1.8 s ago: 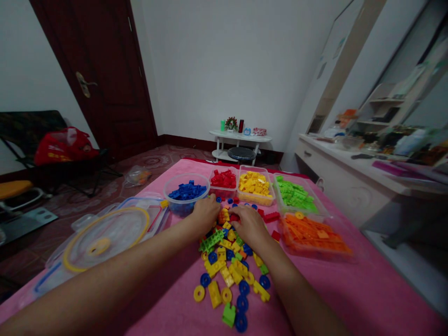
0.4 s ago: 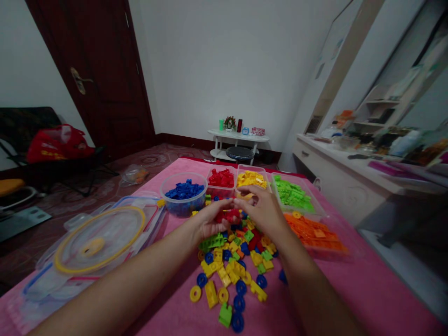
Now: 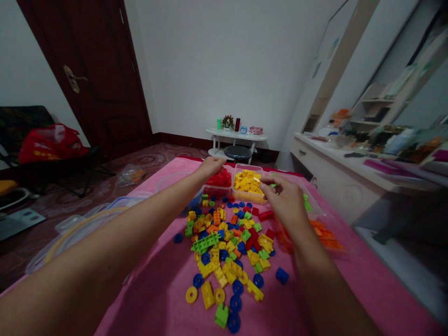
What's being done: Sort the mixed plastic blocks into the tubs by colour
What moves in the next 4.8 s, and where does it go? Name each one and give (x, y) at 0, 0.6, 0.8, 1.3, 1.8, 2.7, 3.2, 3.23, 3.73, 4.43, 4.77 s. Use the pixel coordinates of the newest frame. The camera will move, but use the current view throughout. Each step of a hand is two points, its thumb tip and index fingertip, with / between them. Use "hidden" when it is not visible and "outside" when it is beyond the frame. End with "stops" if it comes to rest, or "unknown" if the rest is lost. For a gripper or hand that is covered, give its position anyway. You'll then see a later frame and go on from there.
long green block: (206, 243) (206, 243) (206, 243) (201, 222) (203, 220) (203, 220) (203, 220) (203, 220) (203, 220) (203, 220) (209, 219)
bunch of blue blocks: hidden hidden hidden hidden hidden hidden (209, 235) (207, 234) (193, 190) hidden hidden
right hand: (263, 185)/(260, 181) (254, 191)/(250, 190) (237, 209)/(230, 208) (213, 244)/(204, 239) (230, 229)/(223, 228) (224, 244)/(219, 242) (215, 219)/(211, 214) (215, 218)/(211, 213) (226, 206)/(220, 206) (242, 193)/(237, 195) (238, 205)/(232, 203)

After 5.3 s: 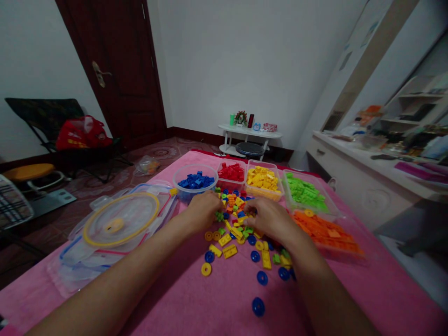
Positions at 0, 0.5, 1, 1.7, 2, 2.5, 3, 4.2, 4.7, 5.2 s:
long green block: (232, 207) (242, 205) (279, 179) hidden hidden hidden hidden hidden hidden hidden
left hand: (216, 217)/(223, 215) (240, 207)/(238, 203) (252, 226)/(253, 211) (251, 232)/(253, 221) (250, 231)/(250, 223) (248, 228)/(247, 225) stops
right hand: (247, 220)/(245, 212) (245, 215)/(239, 205) (278, 182)/(281, 176) (278, 202)/(271, 196) (265, 214)/(260, 210) (262, 212)/(261, 207) (260, 221)/(260, 218) (292, 182)/(298, 186) (296, 185)/(303, 186) (276, 217)/(272, 219)

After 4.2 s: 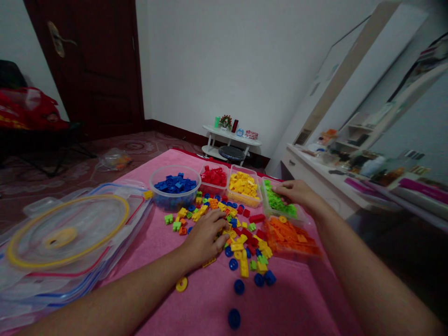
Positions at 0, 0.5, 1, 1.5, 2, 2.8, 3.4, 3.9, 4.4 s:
small green block: hidden hidden hidden (233, 218) (233, 218) (285, 186) hidden hidden hidden
left hand: (228, 235)/(230, 232) (228, 235)/(229, 233) (228, 235)/(229, 232) (224, 228)/(222, 234) (224, 227)/(221, 234) (224, 227)/(221, 234) (215, 213)/(213, 230) (215, 212)/(216, 221) (215, 213)/(217, 221)
right hand: (271, 190)/(275, 194) (274, 192)/(279, 194) (255, 224)/(251, 225) (235, 217)/(233, 218) (234, 220)/(230, 218) (283, 188)/(281, 183) (218, 227)/(210, 224) (222, 225)/(220, 213) (225, 233)/(227, 230)

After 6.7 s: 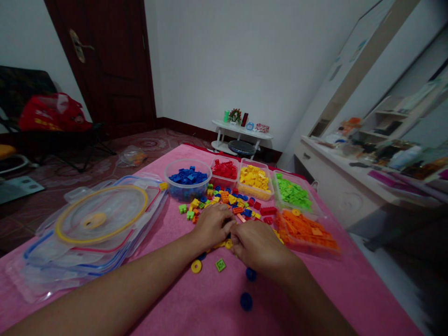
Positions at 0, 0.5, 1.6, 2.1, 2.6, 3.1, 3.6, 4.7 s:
right hand: (238, 241)/(233, 244) (240, 249)/(231, 241) (235, 264)/(217, 261) (232, 264)/(217, 262) (231, 262)/(217, 263) (228, 262)/(217, 260) (226, 263)/(217, 261) (222, 263)/(217, 260)

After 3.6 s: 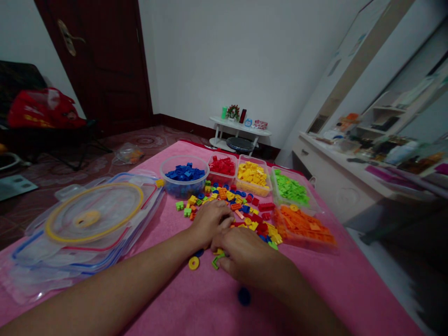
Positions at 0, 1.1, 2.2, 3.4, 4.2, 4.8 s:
left hand: (232, 219)/(233, 222) (233, 220)/(233, 223) (233, 220)/(233, 222) (233, 220)/(233, 222) (228, 208)/(234, 208) (226, 225)/(229, 221)
right hand: (224, 259)/(214, 257) (220, 259)/(215, 256) (219, 257)/(217, 257) (219, 257)/(216, 257) (243, 238)/(235, 233) (244, 227)/(236, 219)

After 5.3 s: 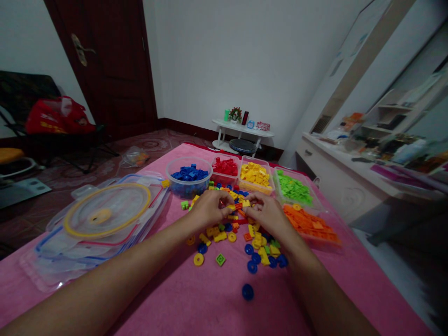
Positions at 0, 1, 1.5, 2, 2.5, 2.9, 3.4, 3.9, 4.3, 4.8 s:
small orange block: hidden hidden hidden (245, 200) (278, 192) (298, 195) hidden hidden hidden hidden
left hand: (230, 210)/(232, 207) (226, 202)/(233, 200) (229, 213)/(236, 207) stops
right hand: (245, 209)/(246, 204) (263, 160)/(261, 162) (241, 212)/(239, 207) (245, 204)/(244, 200) (277, 197)/(279, 192) (297, 199)/(296, 195) (311, 217)/(310, 216) (310, 213)/(306, 212) (306, 179)/(305, 179) (303, 234)/(305, 238)

